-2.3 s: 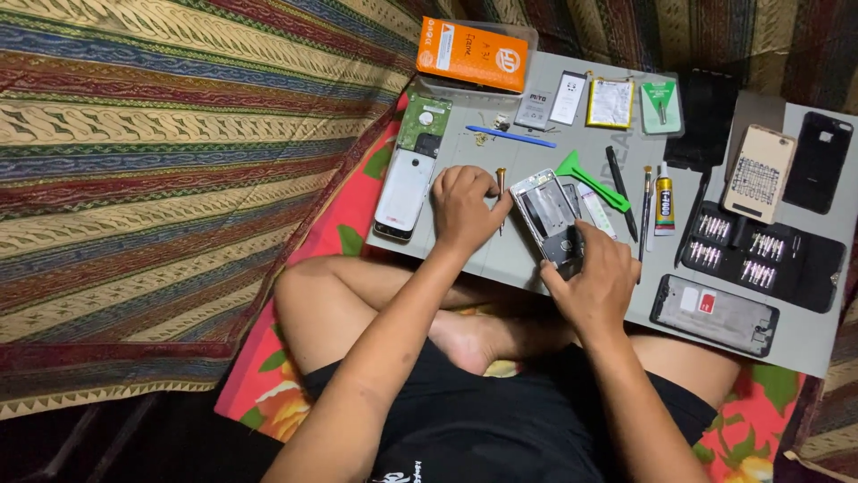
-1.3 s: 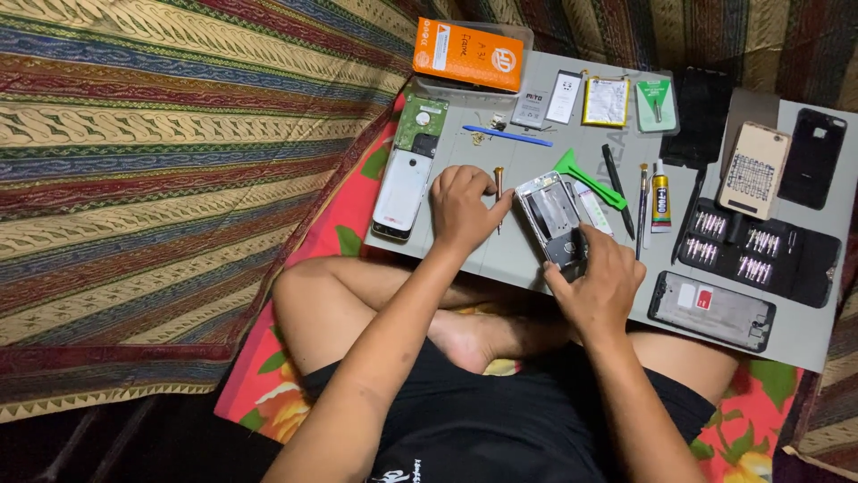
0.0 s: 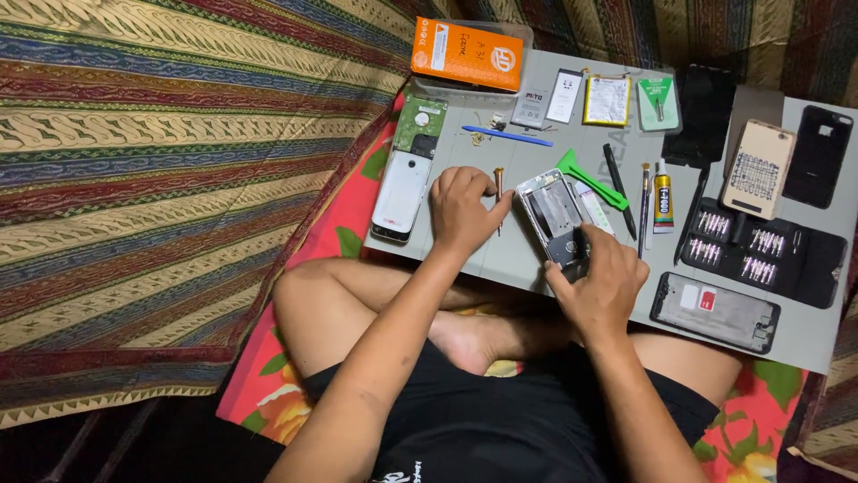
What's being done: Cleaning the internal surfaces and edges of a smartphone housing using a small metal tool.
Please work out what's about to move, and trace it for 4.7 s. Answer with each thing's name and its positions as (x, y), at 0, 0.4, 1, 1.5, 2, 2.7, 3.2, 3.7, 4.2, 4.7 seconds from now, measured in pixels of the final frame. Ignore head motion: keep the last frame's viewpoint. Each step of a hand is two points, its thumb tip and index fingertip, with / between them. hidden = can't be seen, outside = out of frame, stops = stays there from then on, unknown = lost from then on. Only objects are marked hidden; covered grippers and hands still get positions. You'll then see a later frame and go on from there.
open smartphone housing: (554, 220) (556, 219) (555, 217) (555, 219) (555, 220) (551, 219) (518, 229) (514, 228) stops
gold precision screwdriver: (499, 195) (499, 195) (499, 195) (491, 193) (479, 186) (482, 188) hidden hidden hidden hidden
left hand: (509, 194)/(493, 197) (510, 195)/(493, 196) (509, 197)/(494, 195) (496, 192)/(489, 195) (481, 190)/(480, 190) (491, 193)/(492, 184) (456, 208)/(523, 199) (460, 200)/(528, 190) (464, 197)/(520, 211) (464, 200)/(511, 218)
right hand: (547, 263)/(583, 225) (548, 263)/(583, 226) (546, 262)/(582, 226) (545, 261)/(580, 226) (544, 263)/(580, 227) (543, 261)/(579, 226) (506, 269)/(548, 235) (516, 231)/(530, 229) (501, 222)/(510, 230) (500, 221)/(510, 232)

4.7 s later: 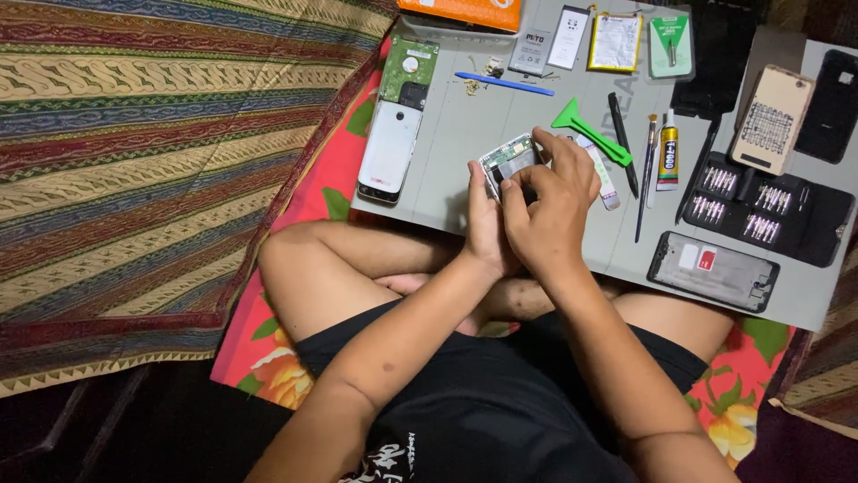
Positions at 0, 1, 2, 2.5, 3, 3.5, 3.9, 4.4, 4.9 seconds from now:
open smartphone housing: (517, 181) (500, 168) (492, 165) (490, 166) (489, 165) (487, 165) (487, 165) (491, 166) (482, 152)
gold precision screwdriver: hidden hidden hidden (493, 139) (490, 140) hidden hidden hidden (544, 185)
left hand: (463, 154)/(516, 176) (439, 130)/(517, 125) (447, 121)/(505, 127) (445, 126)/(489, 136) (448, 127)/(474, 133) (449, 126)/(489, 133) (449, 127)/(489, 136) (461, 122)/(503, 134) (484, 143)/(465, 118)
right hand: (503, 179)/(513, 192) (488, 272)/(490, 271) (498, 247)/(501, 231) (489, 151)/(495, 163) (491, 150)/(495, 168) (483, 148)/(493, 158) (480, 149)/(489, 152) (592, 141)/(591, 104) (548, 162)/(559, 157)

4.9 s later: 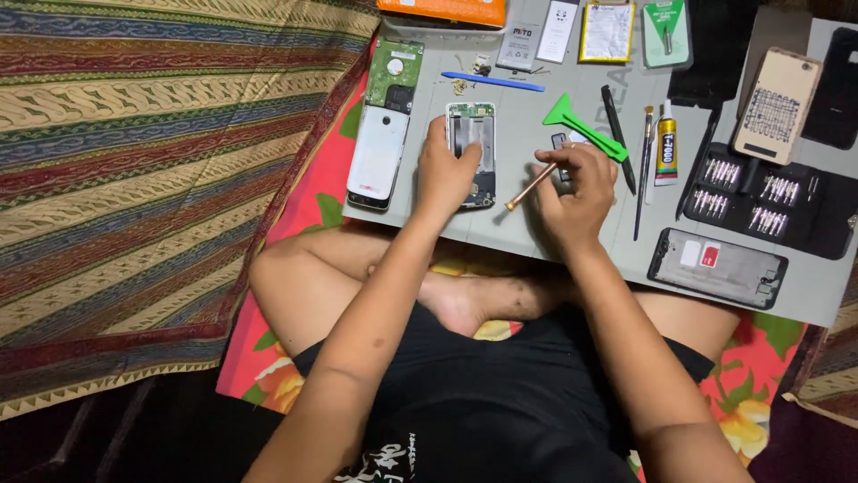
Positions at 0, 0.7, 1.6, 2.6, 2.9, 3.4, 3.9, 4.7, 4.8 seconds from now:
gold precision screwdriver: (534, 185) (554, 180) (555, 180) (540, 189) stops
left hand: (473, 145)/(454, 120) (464, 150)/(464, 131) (476, 171)/(482, 161) (488, 167)/(479, 165) (491, 171)/(483, 168) (494, 176)/(488, 168) (493, 176)/(489, 161) (493, 177)/(488, 170) (495, 178)/(488, 170)
right hand: (537, 162)/(548, 157) (533, 164)/(537, 150) (533, 161)/(535, 153) (521, 170)/(525, 158) stops

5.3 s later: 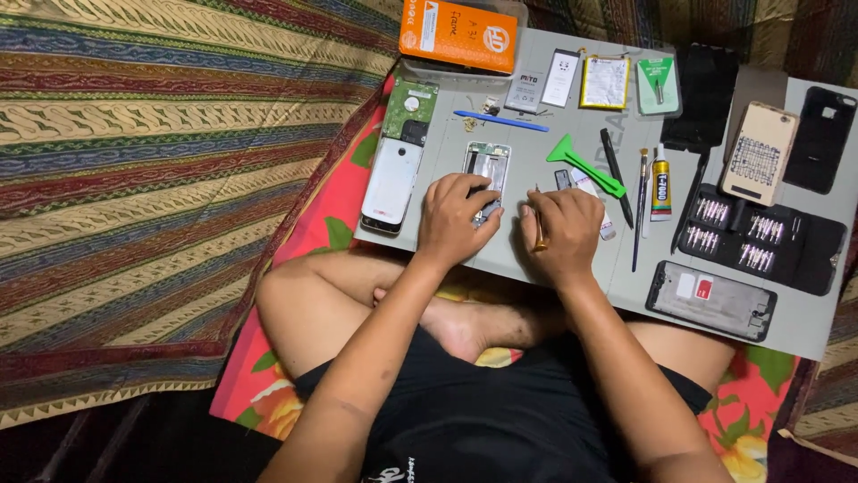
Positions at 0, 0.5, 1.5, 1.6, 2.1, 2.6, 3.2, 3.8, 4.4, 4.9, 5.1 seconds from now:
left hand: (501, 208)/(498, 198) (516, 221)/(507, 197) (553, 284)/(552, 271) (550, 276)/(548, 269) (554, 271)/(551, 262) (554, 270)/(546, 265) (554, 271)/(549, 262) (555, 267)/(555, 266) stops
right hand: (524, 206)/(529, 195) (526, 205)/(537, 185) (534, 197)/(545, 174) stops

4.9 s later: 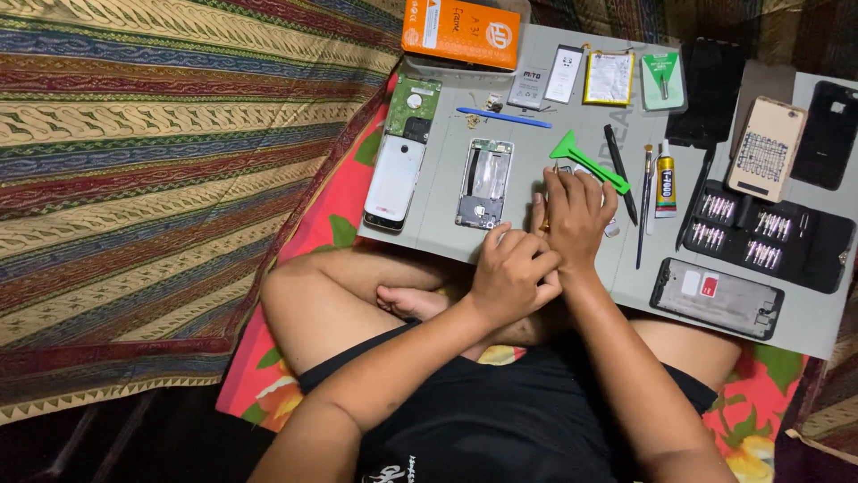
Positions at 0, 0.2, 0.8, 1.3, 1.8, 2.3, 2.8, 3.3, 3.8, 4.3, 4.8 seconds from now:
left hand: (550, 266)/(553, 264) (550, 266)/(551, 264) (550, 265)/(550, 266) (550, 267)/(549, 270) (550, 270)/(549, 271) (513, 205)/(479, 160) (517, 233)/(480, 159) (518, 235)/(491, 165) (518, 237)/(499, 190) (517, 234)/(496, 190) (519, 234)/(491, 196)
right hand: (537, 190)/(546, 170) (538, 190)/(547, 170) (536, 189)/(545, 170) (537, 190)/(546, 171) (535, 192)/(544, 173) (529, 192)/(542, 171) (527, 194)/(537, 174) (535, 198)/(533, 191) stops

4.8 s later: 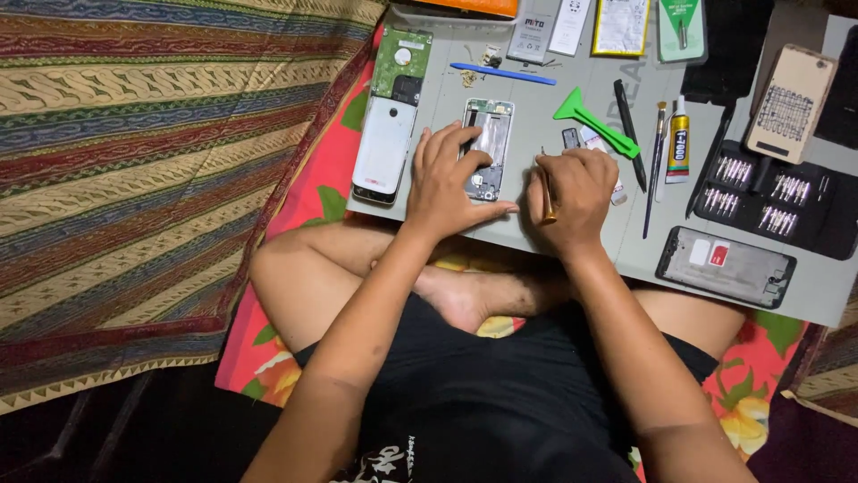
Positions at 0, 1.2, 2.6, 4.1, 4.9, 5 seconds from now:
gold precision screwdriver: (547, 189) (499, 166) stops
green plastic pry tool: (597, 125) (597, 125) (529, 104) (551, 124) (545, 132) (543, 132)
left hand: (520, 208)/(490, 166) (520, 196)/(482, 124) (517, 196)/(495, 133) (517, 206)/(494, 140) stops
right hand: (537, 172)/(535, 159) (565, 143)/(572, 125) (543, 104)/(535, 84) (559, 141)/(552, 122) (564, 140)/(547, 122) (559, 139)/(544, 125)

